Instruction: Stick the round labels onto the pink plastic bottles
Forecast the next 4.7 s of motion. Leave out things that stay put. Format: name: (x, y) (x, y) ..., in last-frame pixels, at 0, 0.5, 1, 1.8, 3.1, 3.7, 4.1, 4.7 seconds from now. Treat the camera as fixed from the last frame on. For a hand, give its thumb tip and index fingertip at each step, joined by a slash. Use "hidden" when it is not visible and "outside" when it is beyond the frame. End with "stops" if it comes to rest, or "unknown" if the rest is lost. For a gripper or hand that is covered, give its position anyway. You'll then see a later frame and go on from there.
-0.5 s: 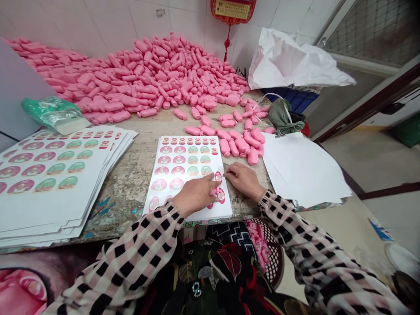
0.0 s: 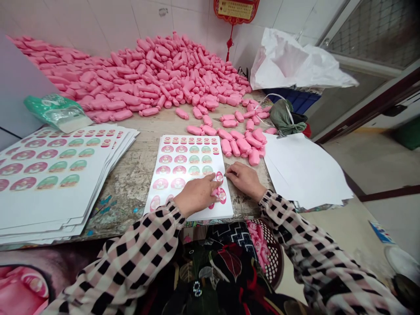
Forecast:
pink plastic bottle: hidden hidden (215, 193) (200, 185) (208, 188) (208, 190) (210, 192) (232, 210)
pink oval label: (219, 176) (219, 176) (220, 177) (218, 181) (209, 188) (211, 188) (210, 189) (235, 213)
left hand: (217, 199)/(222, 183) (220, 201)/(223, 186) (218, 204)/(227, 187) (196, 162)/(212, 168) (199, 166)/(220, 171) (220, 203)/(221, 181) (222, 201)/(221, 188) (244, 239)/(238, 193)
right hand: (227, 174)/(228, 175) (225, 175)/(227, 177) (223, 175)/(227, 178) (224, 180)/(229, 183) (212, 188)/(217, 190) (216, 190)/(220, 191) (234, 188)/(235, 188) (236, 201)/(233, 204)

